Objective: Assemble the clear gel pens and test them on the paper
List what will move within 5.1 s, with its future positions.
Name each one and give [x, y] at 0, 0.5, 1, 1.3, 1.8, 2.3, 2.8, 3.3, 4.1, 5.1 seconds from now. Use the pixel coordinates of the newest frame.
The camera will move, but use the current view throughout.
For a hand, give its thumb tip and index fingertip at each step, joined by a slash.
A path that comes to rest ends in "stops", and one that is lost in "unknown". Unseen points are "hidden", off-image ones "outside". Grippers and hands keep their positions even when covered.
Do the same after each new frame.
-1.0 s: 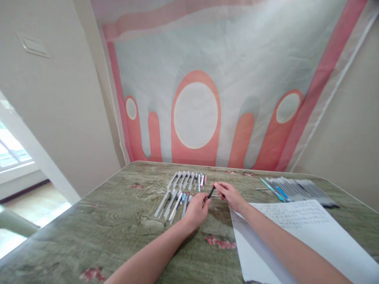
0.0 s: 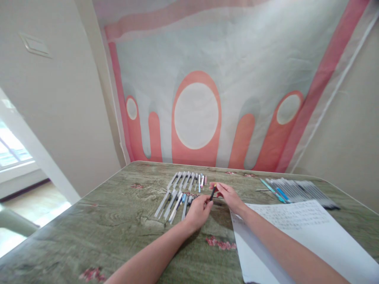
black gel pen: [211, 195] [211, 195] [224, 199] [235, 179] [284, 212] [296, 220] stops
left hand: [211, 203]/[214, 201] [212, 202]/[213, 200] [217, 199]/[221, 200] [259, 282]/[262, 249] [254, 274]/[256, 241] unknown
right hand: [218, 185]/[211, 186] [218, 183]/[213, 185] [220, 192]/[214, 190] [228, 178]/[223, 176] [271, 211]/[270, 214] [283, 219]/[286, 225] stops

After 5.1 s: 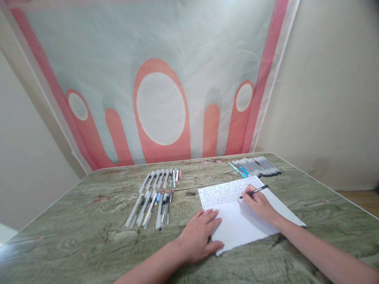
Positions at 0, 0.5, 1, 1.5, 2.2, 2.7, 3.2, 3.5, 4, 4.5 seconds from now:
black gel pen: [253, 192] [254, 192] [254, 192] [256, 189] [212, 180] [211, 181] [207, 194] [206, 194] [202, 195] [199, 195]
small dark pen cap: [190, 194] [190, 194] [190, 194] [190, 194] [190, 194] [192, 189] [188, 183] [189, 184] [191, 185] [188, 183]
right hand: [245, 194]/[247, 198] [245, 194]/[247, 199] [245, 193]/[247, 198] [245, 191]/[246, 195] [207, 177]/[207, 180] [208, 178]/[206, 181] [204, 192]/[201, 192] [203, 193]/[201, 194] [200, 195]/[196, 195] [198, 195]/[193, 193]

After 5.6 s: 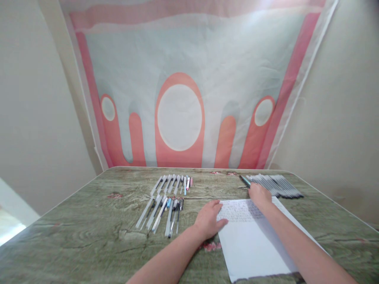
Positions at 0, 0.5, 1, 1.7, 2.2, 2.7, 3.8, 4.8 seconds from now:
white pen barrel: [188, 183] [188, 183] [188, 183] [189, 181] [197, 188] [203, 194] [209, 192] [209, 191]
pink translucent pen section: [191, 182] [191, 182] [191, 182] [193, 183] [208, 187] [219, 192] hidden hidden

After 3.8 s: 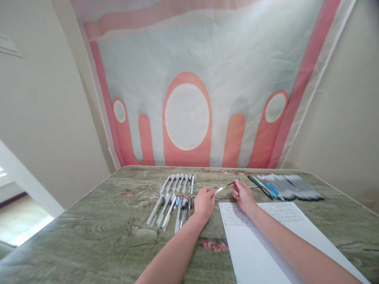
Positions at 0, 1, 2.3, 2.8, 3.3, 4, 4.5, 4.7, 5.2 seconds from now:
right hand: [237, 181]/[236, 184] [241, 178]/[241, 183] [230, 183]/[229, 185] [229, 183]/[226, 183] stops

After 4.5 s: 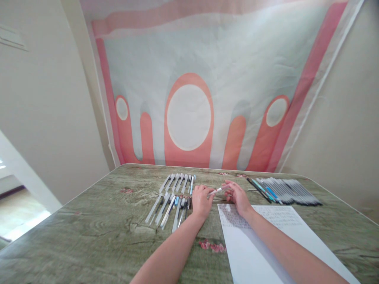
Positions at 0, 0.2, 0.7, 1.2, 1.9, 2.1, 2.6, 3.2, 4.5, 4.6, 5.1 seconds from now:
white pen barrel: [217, 191] [216, 191] [216, 190] [217, 190] [215, 186] [215, 186] [217, 185] [217, 185] [224, 191] stops
pink translucent pen section: [226, 187] [226, 188] [226, 187] [226, 188] [228, 184] [228, 184] [230, 184] [230, 183] [233, 179] [233, 179] [233, 182]
left hand: [214, 195]/[215, 191] [214, 195]/[214, 191] [213, 194]/[214, 191] [214, 194]/[215, 192] [208, 187]/[210, 188] [209, 187]/[210, 186] [209, 185]/[211, 184] [207, 183]/[215, 182] [224, 199]/[223, 194] stops

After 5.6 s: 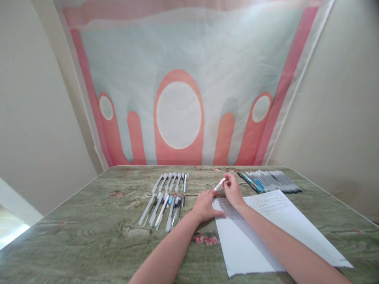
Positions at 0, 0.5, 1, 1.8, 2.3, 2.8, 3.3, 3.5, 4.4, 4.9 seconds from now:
white pen barrel: [219, 185] [253, 189] [274, 206] [273, 207] [273, 207] [274, 205] [223, 192] [219, 193] [221, 191] [233, 174]
pink translucent pen section: [227, 177] [243, 198] [261, 211] [261, 213] [262, 213] [260, 210] [221, 184] [217, 184] [220, 180] [230, 170]
white paper sheet with handwriting: [266, 229] [266, 229] [266, 229] [266, 229] [266, 229] [266, 229] [266, 229] [252, 224] [251, 228] [250, 230]
left hand: [226, 217]/[221, 196] [224, 214]/[220, 200] [224, 212]/[221, 199] [225, 212]/[220, 199] [224, 212]/[221, 199] [224, 213]/[220, 199] [224, 212]/[217, 193] [223, 207]/[220, 190] [227, 212]/[222, 189] [237, 238]/[232, 208]
right hand: [223, 181]/[224, 176] [246, 192]/[244, 194] [262, 208]/[264, 212] [264, 210]/[266, 213] [264, 209]/[266, 213] [264, 206]/[263, 210] [223, 190]/[218, 183] [218, 189]/[214, 182] [223, 184]/[217, 177] [234, 177]/[232, 171]

